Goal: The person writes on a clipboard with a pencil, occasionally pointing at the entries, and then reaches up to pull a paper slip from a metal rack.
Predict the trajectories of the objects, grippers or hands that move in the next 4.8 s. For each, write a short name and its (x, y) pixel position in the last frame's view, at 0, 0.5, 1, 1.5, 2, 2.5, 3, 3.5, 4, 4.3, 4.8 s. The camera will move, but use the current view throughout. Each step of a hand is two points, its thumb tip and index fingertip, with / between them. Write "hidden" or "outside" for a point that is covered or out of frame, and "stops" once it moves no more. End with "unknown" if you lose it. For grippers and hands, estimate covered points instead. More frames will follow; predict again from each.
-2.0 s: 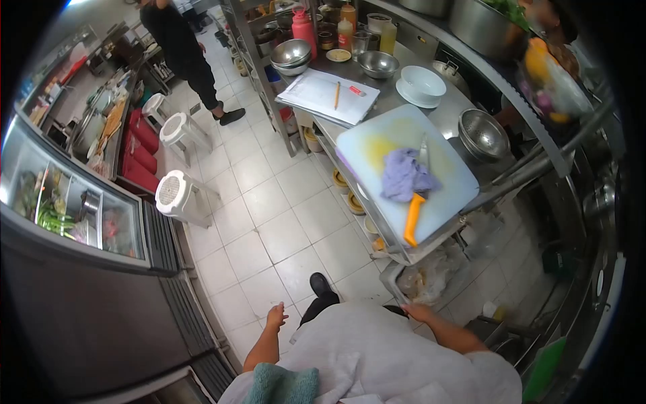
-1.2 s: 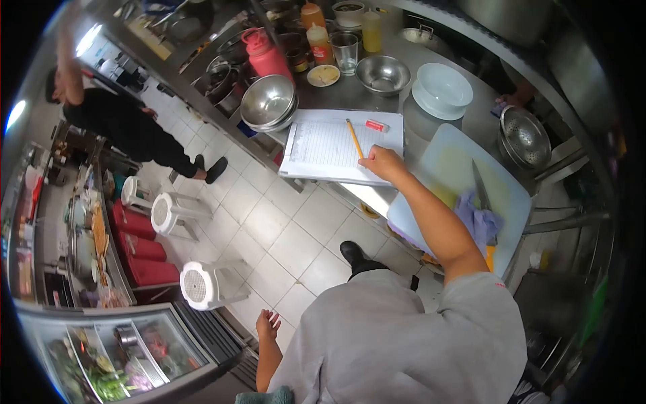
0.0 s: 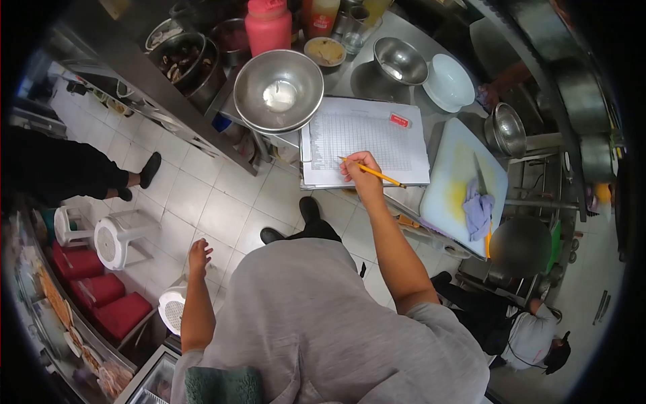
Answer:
yellow pencil: (374, 173) (366, 184) (365, 188) stops
left hand: (202, 240)/(204, 241) (215, 255)/(217, 257) (220, 253)/(222, 254) stops
right hand: (348, 161)/(349, 160) (341, 168)/(346, 173) stops

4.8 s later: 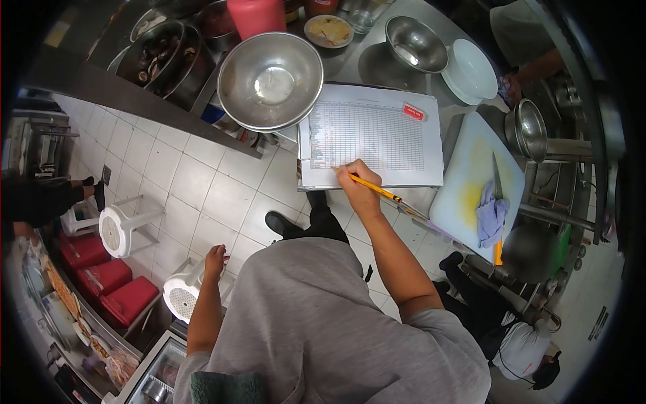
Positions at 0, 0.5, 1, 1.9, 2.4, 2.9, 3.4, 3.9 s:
yellow pencil: (367, 185) (368, 184) (369, 185) (414, 157) (407, 124) (399, 117) (407, 135) (417, 129)
left hand: (222, 246)/(225, 246) (222, 246)/(225, 247) (222, 245)/(224, 246) (223, 240)/(225, 241) (235, 232)/(237, 233) (216, 198)/(214, 190) (238, 170)/(234, 154) (252, 162)/(248, 149)
right hand: (341, 169)/(347, 176) (343, 170)/(346, 176) (344, 169)/(347, 176) (392, 148)/(390, 151) (406, 146)/(414, 144) (399, 137)/(405, 135) (410, 135)/(400, 126) (412, 130)/(408, 130)

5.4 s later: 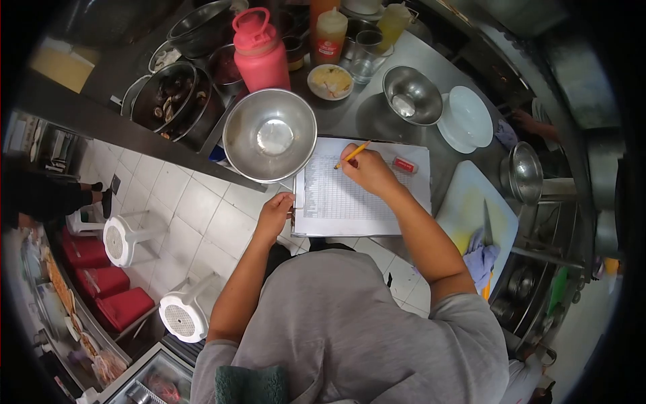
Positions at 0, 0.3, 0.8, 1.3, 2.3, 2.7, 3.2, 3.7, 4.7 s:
yellow pencil: (352, 155) (355, 156) (355, 155) (354, 155) (353, 157) (354, 157) (344, 157) (333, 156) (330, 157)
right hand: (343, 164)/(346, 162) (345, 164)/(348, 162) (345, 163)/(349, 162) (344, 165)/(347, 162) (344, 166)/(347, 163) (344, 165)/(348, 163) (334, 167)/(338, 163) (329, 165)/(332, 162) (325, 166)/(326, 163)

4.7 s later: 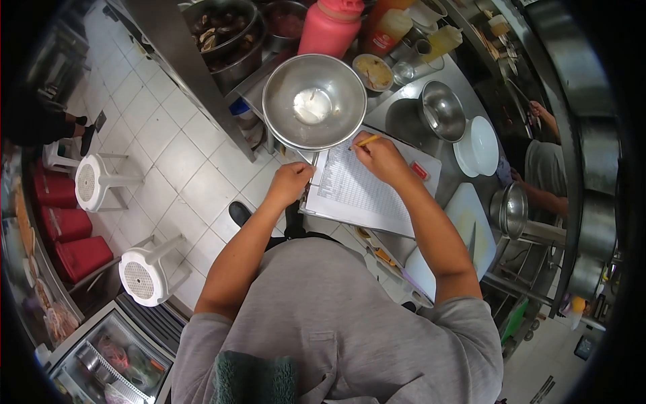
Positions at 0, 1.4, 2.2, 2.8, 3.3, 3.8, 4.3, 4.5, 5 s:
yellow pencil: (364, 142) (342, 201) (384, 172) (380, 173) (378, 172) (380, 174) (379, 174) (380, 174) (412, 174)
left hand: (313, 169)/(311, 176) (338, 187)/(348, 186) (248, 198)/(249, 200) (205, 221)/(206, 226) (208, 218)/(209, 222) (207, 220)/(208, 224) (208, 219)/(209, 223) stops
right hand: (358, 150)/(359, 147) (357, 219)/(351, 211) (372, 152)/(372, 148) (359, 151)/(361, 160) (356, 152)/(360, 159) (356, 153)/(360, 160) (357, 153)/(360, 160) (356, 153)/(360, 160) (392, 154)/(392, 160)

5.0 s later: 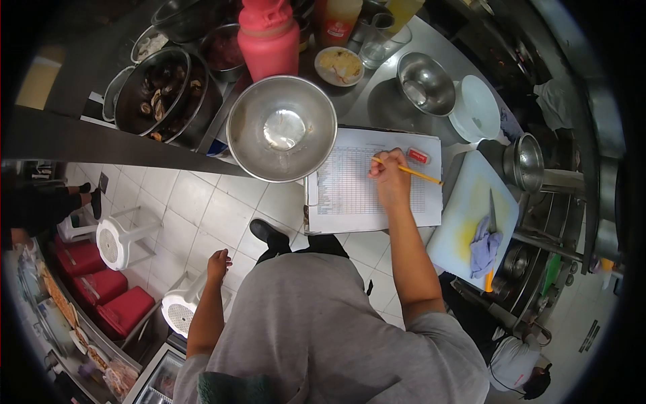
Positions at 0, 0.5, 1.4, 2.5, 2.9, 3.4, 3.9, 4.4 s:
yellow pencil: (407, 170) (393, 166) (422, 170) (403, 162) (395, 162) (398, 162) (398, 163) (373, 151)
left hand: (226, 250)/(228, 252) (234, 240)/(236, 243) (246, 249)/(247, 252) (263, 222)/(269, 219) (291, 201)/(297, 198) (302, 194)/(305, 193) stops
right hand: (380, 154)/(382, 160) (392, 186)/(399, 184) (422, 173)/(414, 167) (394, 170)/(392, 166) (386, 169)/(386, 164) (389, 170)/(387, 165) (390, 169)/(388, 163) (368, 159)/(366, 155)

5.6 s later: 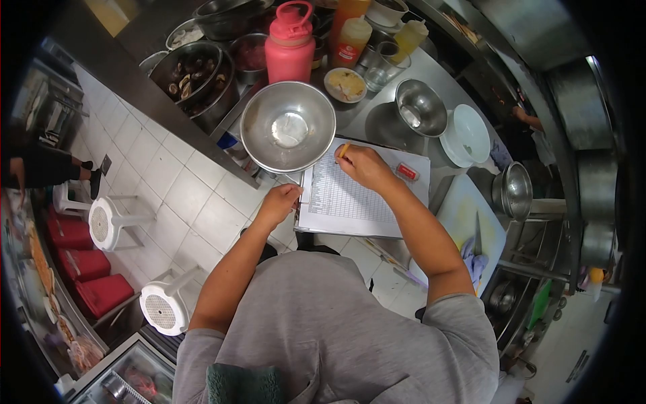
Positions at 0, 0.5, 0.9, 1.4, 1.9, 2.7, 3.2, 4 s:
yellow pencil: (343, 153) (346, 154) (344, 154) (344, 153) (345, 154) (379, 166) (368, 212) (394, 151)
left hand: (302, 189)/(303, 194) (303, 189)/(304, 194) (302, 189)/(304, 194) (301, 189)/(303, 196) (301, 189)/(303, 196) (305, 195)/(303, 188) (322, 198)/(336, 194) (272, 206)/(284, 207)
right hand: (340, 160)/(341, 157) (340, 161)/(341, 158) (340, 162)/(340, 159) (340, 162)/(340, 159) (341, 162)/(340, 158) (369, 184)/(365, 185) (372, 198)/(349, 196) (390, 140)/(383, 132)

